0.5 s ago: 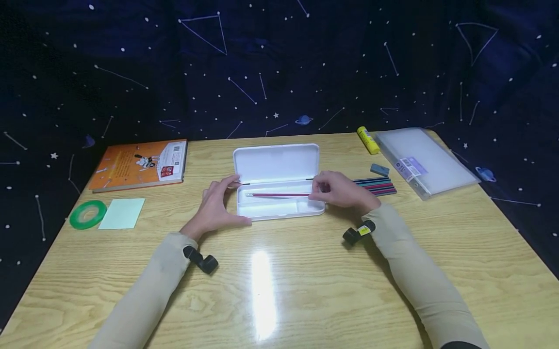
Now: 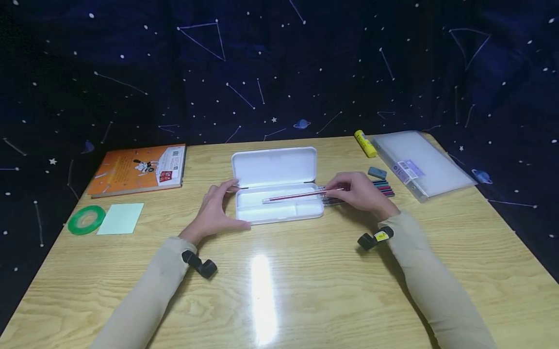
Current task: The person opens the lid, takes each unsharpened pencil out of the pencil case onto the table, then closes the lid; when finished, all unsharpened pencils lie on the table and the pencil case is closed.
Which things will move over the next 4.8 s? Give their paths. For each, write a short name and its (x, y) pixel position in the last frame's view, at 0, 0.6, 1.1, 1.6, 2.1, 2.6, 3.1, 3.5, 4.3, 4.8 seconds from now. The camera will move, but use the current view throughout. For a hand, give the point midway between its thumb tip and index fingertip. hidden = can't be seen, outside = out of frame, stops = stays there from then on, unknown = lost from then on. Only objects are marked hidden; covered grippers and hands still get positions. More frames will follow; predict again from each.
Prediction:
red pencil: (297, 196) (331, 193) (357, 200) (359, 204) (359, 204) (357, 203) (357, 203) (357, 203) hidden hidden
right hand: (331, 192) (369, 194) (393, 198) (395, 201) (391, 203) (390, 201) (370, 190) (344, 169) (322, 149) (323, 173)

